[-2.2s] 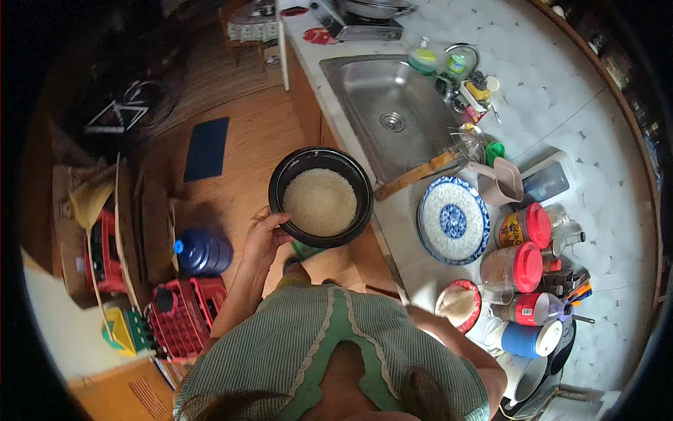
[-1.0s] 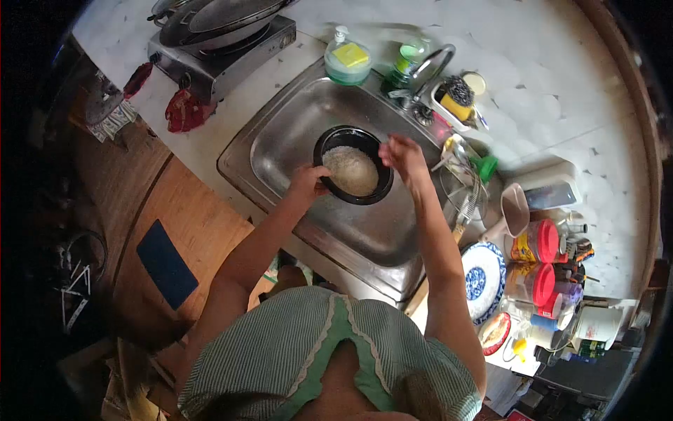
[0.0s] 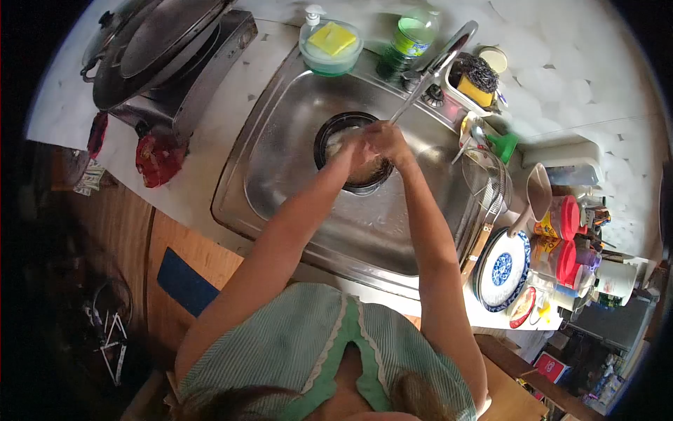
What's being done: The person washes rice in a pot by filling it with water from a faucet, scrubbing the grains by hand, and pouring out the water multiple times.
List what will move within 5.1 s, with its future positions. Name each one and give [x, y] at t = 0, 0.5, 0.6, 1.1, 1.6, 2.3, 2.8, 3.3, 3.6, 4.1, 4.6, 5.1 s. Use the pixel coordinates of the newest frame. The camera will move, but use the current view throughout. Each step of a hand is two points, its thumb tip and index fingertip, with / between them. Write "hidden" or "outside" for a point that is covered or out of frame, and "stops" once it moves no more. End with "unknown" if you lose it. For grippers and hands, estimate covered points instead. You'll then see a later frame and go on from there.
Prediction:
left hand: [375, 135]/[377, 131] [325, 147]/[325, 127] [326, 149]/[324, 127] [321, 149]/[322, 125] [323, 146]/[322, 124] [323, 142]/[323, 124] [324, 144]/[323, 123] [367, 143]/[368, 138] [376, 146]/[375, 144] [364, 151]/[358, 141] [346, 162]/[350, 151] [341, 152]/[347, 140]
right hand: [365, 136]/[366, 134] [335, 147]/[352, 128] [330, 153]/[341, 132] [357, 161]/[341, 140] [335, 152]/[339, 136] [343, 155]/[339, 138] [329, 154]/[342, 137] [369, 146]/[372, 147] [411, 98]/[422, 78] [386, 153]/[381, 136] [352, 140]/[353, 137] [334, 164]/[330, 154]

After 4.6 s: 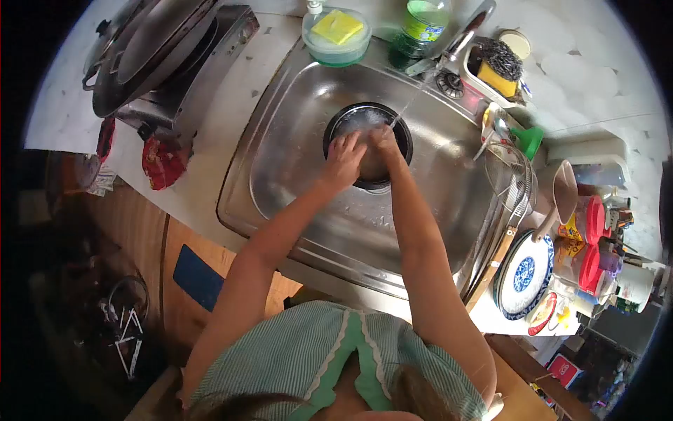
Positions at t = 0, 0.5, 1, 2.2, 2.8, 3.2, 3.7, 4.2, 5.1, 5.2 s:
left hand: [358, 159]/[363, 147] [353, 148]/[358, 135] [351, 149]/[357, 136] [352, 143]/[353, 133] stops
right hand: [366, 135]/[367, 132] [347, 161]/[342, 150] [371, 153]/[364, 139] [347, 147]/[347, 140] [363, 159]/[373, 153] [349, 148]/[349, 143] [367, 136]/[373, 128] [365, 143]/[363, 137] [356, 145]/[359, 141] [362, 144]/[365, 139]

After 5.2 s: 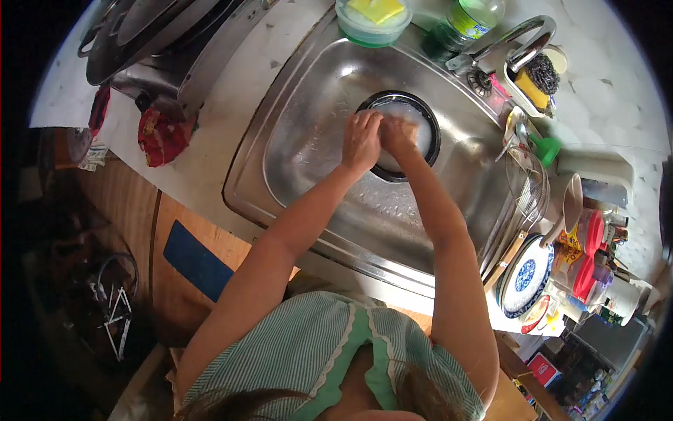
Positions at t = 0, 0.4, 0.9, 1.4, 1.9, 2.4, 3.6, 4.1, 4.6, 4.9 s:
left hand: [375, 128]/[381, 117] [378, 128]/[382, 117] [380, 131]/[384, 118] [396, 124]/[386, 116] [398, 115]/[400, 117] [405, 112]/[400, 128] [399, 108]/[403, 122] [391, 118]/[384, 121] [392, 126]/[388, 124] [393, 115]/[396, 124]
right hand: [383, 130]/[386, 125] [378, 140]/[386, 136] [378, 120]/[377, 119] [404, 135]/[416, 122] [398, 125]/[396, 120] [408, 124]/[401, 134] [406, 122]/[400, 127] [392, 124]/[402, 119] [401, 134]/[401, 127] [397, 130]/[399, 127]

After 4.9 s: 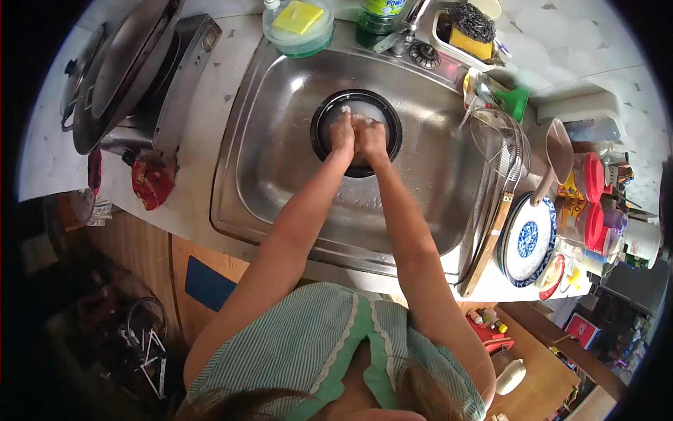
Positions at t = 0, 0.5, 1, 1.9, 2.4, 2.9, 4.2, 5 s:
left hand: [347, 112]/[354, 120] [353, 112]/[354, 110] [357, 115]/[359, 120] [348, 122]/[343, 115] [370, 123]/[362, 114] [378, 102]/[375, 100] [384, 112]/[390, 100] [336, 145]/[330, 126]
right hand: [353, 125]/[357, 122] [355, 126]/[359, 119] [354, 129]/[357, 123] [355, 127]/[356, 126] [379, 50]/[373, 48] [373, 66]/[366, 80] [397, 105]/[401, 96] [415, 141]/[408, 132]

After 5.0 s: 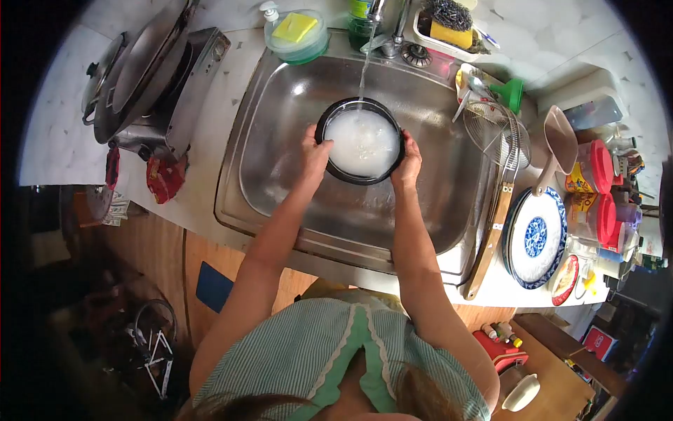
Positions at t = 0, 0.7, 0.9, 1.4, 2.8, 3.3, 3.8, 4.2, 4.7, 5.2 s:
black pot of rice: [360, 141] [365, 143] [364, 143] [362, 142] [370, 138] [374, 138] [369, 140] [335, 135] [344, 125] [347, 119]
left hand: [332, 143]/[327, 125] [345, 157]/[336, 132] [346, 160]/[336, 133] [349, 161]/[338, 133] [361, 159]/[352, 131] [364, 160]/[356, 131] [357, 160]/[350, 131] [308, 150]/[300, 132] [319, 141]/[312, 128] [315, 129]/[306, 110]
right hand: [410, 138]/[404, 130] [430, 143]/[415, 136] [431, 144]/[419, 140] [428, 144]/[417, 147] [426, 142]/[415, 149] [424, 142]/[414, 150] [414, 140]/[405, 148] [390, 97]/[390, 93] [344, 64]/[340, 60] [349, 128]/[348, 130]

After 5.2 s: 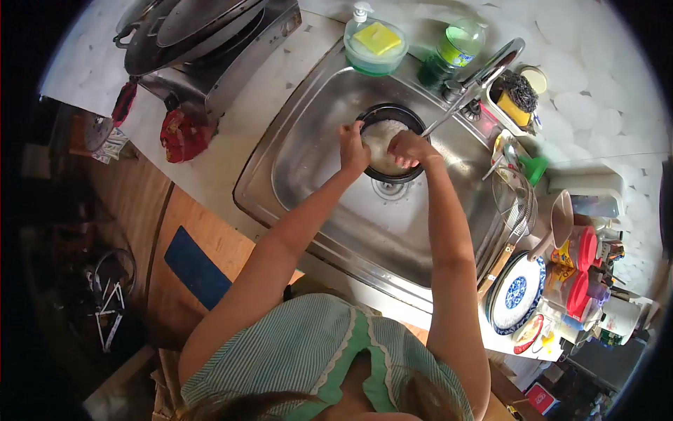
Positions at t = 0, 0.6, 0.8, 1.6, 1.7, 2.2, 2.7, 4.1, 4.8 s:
black pot of rice: [391, 143] [392, 142] [393, 144] [389, 144] [389, 144] [389, 144] [389, 144] [390, 161] [401, 167]
left hand: [361, 143]/[360, 122] [360, 143]/[362, 122] [360, 145]/[362, 124] [417, 142]/[420, 144] [412, 137]/[418, 140] [403, 151]/[407, 138] [387, 138]/[396, 131] [371, 149]/[369, 145] [391, 161]/[389, 153]
right hand: [395, 155]/[392, 156] [383, 150]/[375, 130] [382, 161]/[384, 133] [409, 145]/[408, 143] [403, 139]/[402, 136] [403, 144]/[402, 138] [428, 136]/[424, 127] [441, 174]/[435, 164] [455, 186]/[445, 177]

